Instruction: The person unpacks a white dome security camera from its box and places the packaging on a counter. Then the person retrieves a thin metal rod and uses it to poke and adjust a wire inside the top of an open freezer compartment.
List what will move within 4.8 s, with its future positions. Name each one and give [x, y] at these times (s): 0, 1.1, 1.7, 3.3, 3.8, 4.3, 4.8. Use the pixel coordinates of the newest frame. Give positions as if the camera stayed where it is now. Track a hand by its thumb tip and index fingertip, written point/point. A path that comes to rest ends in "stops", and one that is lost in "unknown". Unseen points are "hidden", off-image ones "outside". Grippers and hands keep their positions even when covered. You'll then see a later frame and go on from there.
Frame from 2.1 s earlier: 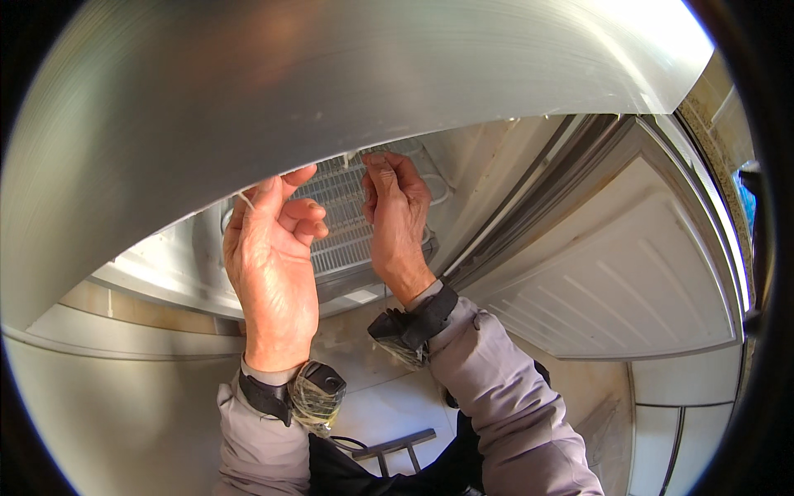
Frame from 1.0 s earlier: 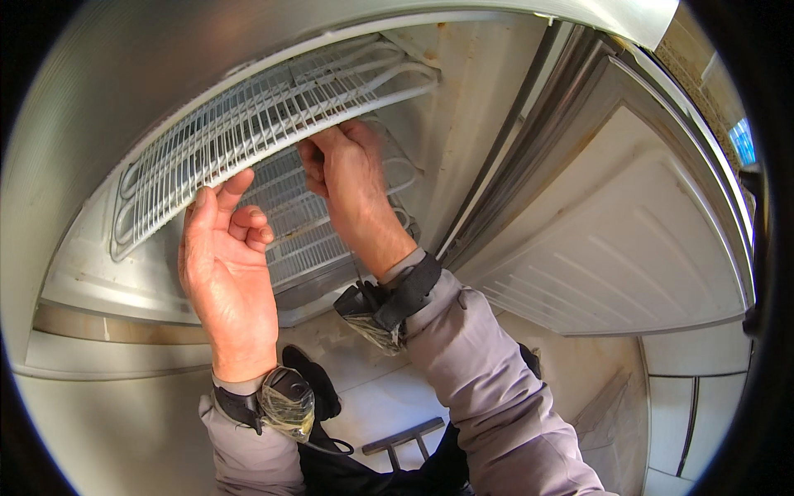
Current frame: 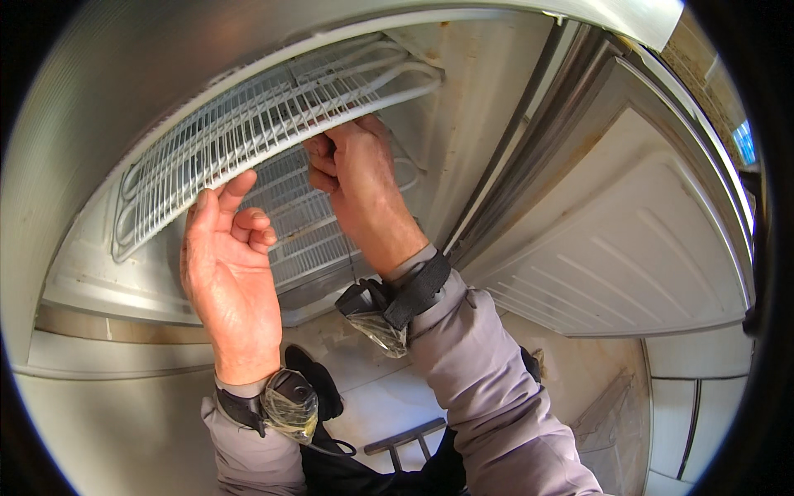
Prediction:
thin dark metal rod: [349, 248] [323, 246] [322, 238] [338, 249] [340, 248] [354, 241] [366, 252]
left hand: [200, 197]/[220, 175] [223, 208]/[239, 184] [329, 246]/[341, 262] unknown
right hand: [319, 117]/[322, 130] [307, 133]/[310, 140] [312, 129]/[300, 146] [311, 121]/[312, 140] [308, 122]/[310, 138] [313, 120]/[312, 140] [318, 128]/[322, 145]

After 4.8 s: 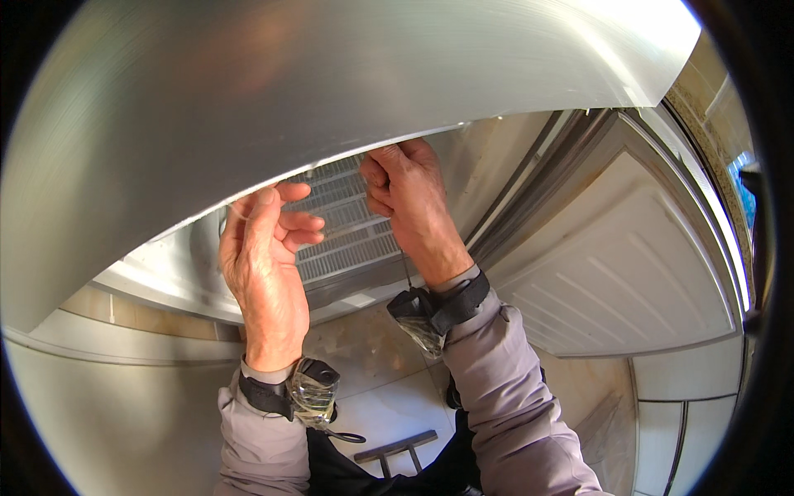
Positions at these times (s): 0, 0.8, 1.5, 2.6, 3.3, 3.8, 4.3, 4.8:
thin dark metal rod: [402, 254] hidden hidden [411, 278] [417, 270] hidden hidden hidden
right hand: [371, 139]/[373, 154] [375, 140]/[373, 156] [369, 139]/[365, 147] [381, 149]/[370, 149] [398, 145]/[389, 143] [392, 127]/[385, 129] [380, 132]/[377, 131] [385, 139]/[378, 140]

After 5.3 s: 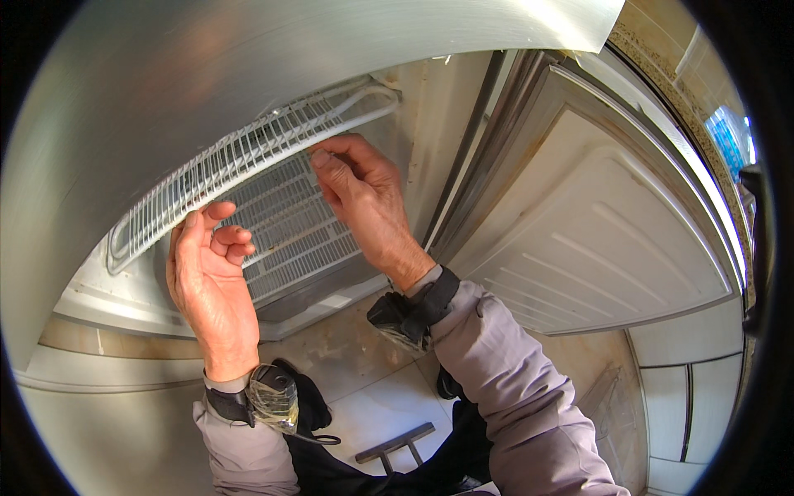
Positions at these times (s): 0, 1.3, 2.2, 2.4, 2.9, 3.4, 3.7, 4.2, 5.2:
right hand: [317, 157]/[311, 155] [310, 148]/[304, 150] [302, 142]/[300, 145] [305, 148]/[303, 149] [309, 151]/[307, 150] [306, 155]/[303, 153] [310, 155]/[307, 151] [304, 150]/[303, 149] [310, 147]/[307, 148]

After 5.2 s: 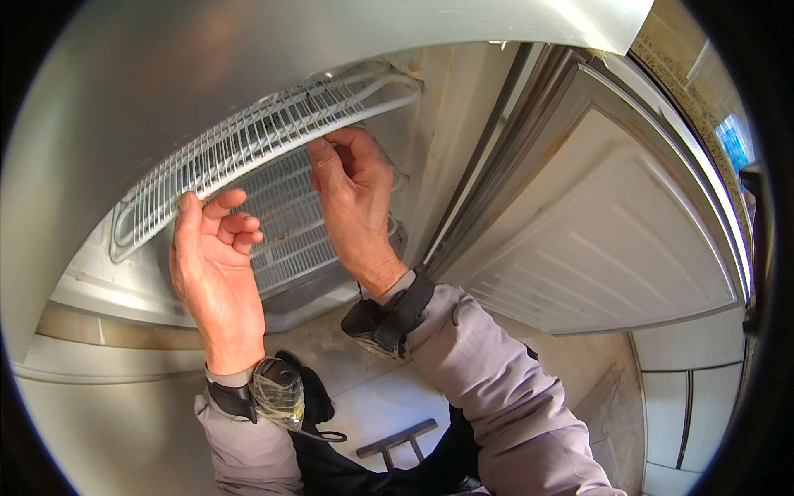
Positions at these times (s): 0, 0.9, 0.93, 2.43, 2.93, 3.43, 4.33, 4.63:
thin dark metal rod: [359, 286] [355, 278] [355, 277] hidden hidden hidden [390, 264] [383, 269]

